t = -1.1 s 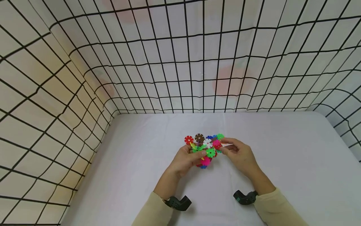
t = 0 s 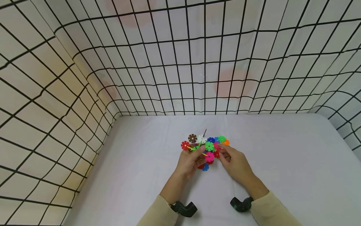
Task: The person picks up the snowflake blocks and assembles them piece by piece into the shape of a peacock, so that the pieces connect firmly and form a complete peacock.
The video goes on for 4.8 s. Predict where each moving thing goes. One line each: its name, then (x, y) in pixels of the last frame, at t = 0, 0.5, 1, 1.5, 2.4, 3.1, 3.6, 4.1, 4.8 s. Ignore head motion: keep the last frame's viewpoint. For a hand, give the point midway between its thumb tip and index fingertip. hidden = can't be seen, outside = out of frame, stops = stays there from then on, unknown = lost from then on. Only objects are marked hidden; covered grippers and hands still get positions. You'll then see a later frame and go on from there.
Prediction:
brown snowflake block: (205, 132) (207, 136) (210, 141) (213, 146) (211, 145) (213, 146) (213, 146) (214, 146) hidden
right hand: (220, 150) (224, 148) (220, 152) (218, 155) (218, 153) (216, 153) (216, 152) (216, 154) (212, 156)

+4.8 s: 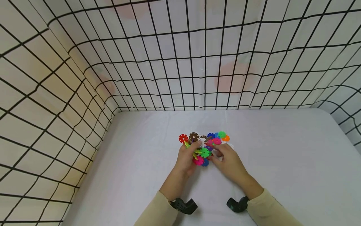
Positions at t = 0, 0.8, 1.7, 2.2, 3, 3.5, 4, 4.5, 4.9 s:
multicolored snowflake block assembly: (195, 148) (190, 147) (195, 151) (200, 154) (200, 155) (200, 154) (201, 154) (201, 150) (199, 143)
brown snowflake block: hidden hidden hidden (216, 155) (217, 155) (215, 156) (217, 154) (216, 145) (209, 131)
purple snowflake block: (209, 149) (209, 149) (218, 140) (215, 148) (215, 149) (214, 151) (213, 149) (208, 138) (204, 129)
left hand: (204, 139) (198, 137) (202, 146) (210, 151) (210, 151) (210, 151) (211, 148) (207, 145) (203, 139)
right hand: (212, 152) (208, 157) (222, 141) (220, 147) (219, 148) (218, 150) (217, 148) (224, 141) (228, 145)

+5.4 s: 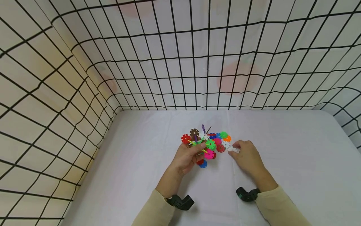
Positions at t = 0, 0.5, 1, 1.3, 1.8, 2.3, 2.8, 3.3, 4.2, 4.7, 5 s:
brown snowflake block: (209, 130) (211, 130) (212, 130) (212, 131) (212, 131) (209, 128) (213, 131) (217, 132) stops
purple snowflake block: (204, 129) (206, 129) (206, 129) (206, 130) (206, 130) (203, 128) (207, 130) (211, 130) stops
white snowflake block: (234, 149) (224, 142) (223, 142) (223, 143) (223, 143) (220, 140) (223, 145) (224, 147) (221, 150) stops
red snowflake block: (221, 148) (221, 148) (221, 148) (221, 148) (221, 148) (221, 147) (222, 140) (223, 141) (220, 142) stops
right hand: (233, 150) (226, 142) (226, 143) (226, 144) (224, 144) (222, 148) (227, 141) (228, 142) (227, 144) stops

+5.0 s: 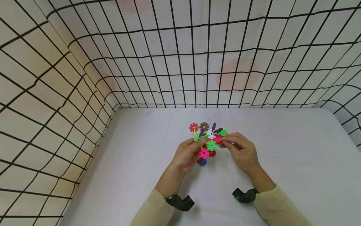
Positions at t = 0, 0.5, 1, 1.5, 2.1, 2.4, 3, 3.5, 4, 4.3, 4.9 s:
multicolored snowflake block assembly: (205, 138) (203, 137) (202, 136) (201, 136) (200, 136) (201, 137) (202, 138) (202, 139) (201, 139) (201, 139) (197, 135)
brown snowflake block: (218, 131) (218, 131) (215, 126) (203, 122) (202, 122) (202, 122) (205, 124) (207, 125) (206, 125) (207, 126) (202, 122)
red snowflake block: hidden hidden (216, 131) (207, 124) (206, 125) (207, 125) (209, 127) (210, 129) (210, 130) (211, 130) (206, 126)
purple snowflake block: (214, 127) (214, 127) (210, 123) (197, 123) (196, 123) (197, 124) (199, 125) (201, 125) (201, 126) (202, 126) (196, 122)
white snowflake block: (218, 149) (216, 151) hidden hidden hidden hidden hidden hidden hidden (219, 138) (219, 146)
red snowflake block: (219, 141) (217, 143) (215, 134) (212, 127) (211, 127) (212, 128) (214, 130) (214, 131) (214, 132) (214, 133) (210, 130)
white snowflake block: hidden hidden (224, 142) (225, 142) (222, 140) (221, 136) (220, 139) (220, 141) (220, 143) (220, 143) (214, 140)
left hand: (209, 140) (208, 138) (206, 136) (208, 137) (208, 138) (209, 138) (210, 138) (210, 140) (210, 140) (210, 141) (204, 135)
right hand: (225, 143) (221, 145) (228, 140) (228, 142) (226, 140) (226, 140) (224, 143) (224, 145) (223, 145) (223, 146) (214, 149)

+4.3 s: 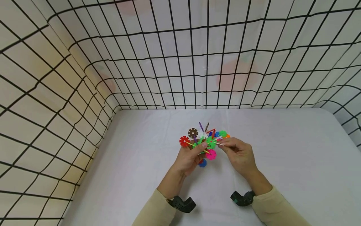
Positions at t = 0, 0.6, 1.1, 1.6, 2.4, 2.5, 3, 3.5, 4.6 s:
multicolored snowflake block assembly: (201, 140) (197, 136) (203, 146) (206, 149) (207, 153) (206, 153) (205, 152) stops
brown snowflake block: (207, 127) (202, 123) hidden hidden (223, 159) (223, 159) (221, 158) (219, 158) (220, 154)
red snowflake block: (211, 131) (205, 127) hidden hidden (219, 164) (219, 164) (217, 163) (214, 161) (216, 159)
purple snowflake block: (201, 127) (196, 123) (212, 133) (216, 140) (222, 152) (222, 152) (220, 152) (218, 151) (219, 149)
white snowflake block: (219, 139) (219, 147) (219, 154) (219, 162) (210, 174) (210, 173) (207, 171) (205, 169) (208, 168)
red snowflake block: (214, 134) (209, 131) (215, 143) (221, 155) (215, 169) (215, 169) (213, 167) (211, 165) (212, 163)
white snowflake block: (219, 144) (214, 141) (215, 159) (214, 165) (204, 173) (203, 172) (201, 170) stops
red snowflake block: (212, 154) (212, 154) (217, 147) (222, 140) (219, 141) (219, 141) (218, 140) hidden hidden
teal snowflake block: (221, 146) (221, 146) (221, 146) (221, 146) (221, 146) (221, 146) (221, 146) (223, 145) (224, 137)
left hand: (210, 142) (203, 136) (208, 145) (207, 141) (211, 149) (211, 149) (210, 148) stops
right hand: (222, 147) (214, 150) (215, 153) (225, 140) (225, 143) (225, 144) (222, 143) (225, 144) (228, 138)

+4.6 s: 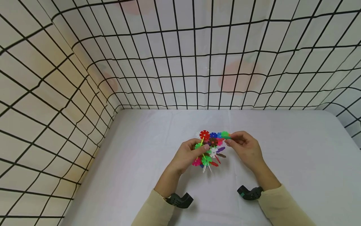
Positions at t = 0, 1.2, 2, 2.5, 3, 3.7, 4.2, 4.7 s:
multicolored snowflake block assembly: (206, 151) (207, 152) (201, 149) (197, 145) (199, 150) (201, 157) stops
brown snowflake block: (222, 155) (223, 157) (216, 155) hidden hidden (208, 171) (206, 172) hidden
red snowflake block: (218, 159) (219, 161) (212, 159) (205, 160) (198, 162) (202, 172) (200, 172) (202, 169)
white snowflake block: (210, 169) (211, 171) (203, 167) (193, 162) (192, 167) (190, 173) (189, 174) (191, 171)
red snowflake block: (214, 164) (215, 166) (208, 163) (201, 163) (193, 163) (196, 173) (196, 173) (197, 170)
white snowflake block: (204, 169) (205, 171) (197, 167) (188, 162) (187, 166) (185, 171) stops
red snowflake block: hidden hidden (216, 140) (210, 139) (213, 146) (217, 157) (216, 159) (216, 153)
teal snowflake block: (227, 137) (222, 146) (218, 145) (211, 144) hidden hidden hidden hidden
red snowflake block: (200, 161) (200, 161) (200, 161) (200, 161) (212, 150) (217, 150) (216, 152) (215, 148)
left hand: (210, 147) (211, 148) (206, 145) (200, 142) (203, 148) (203, 157) (203, 156) (203, 152)
right hand: (230, 139) (227, 146) (225, 145) (204, 160) (215, 154) (221, 151) (218, 152) (219, 147)

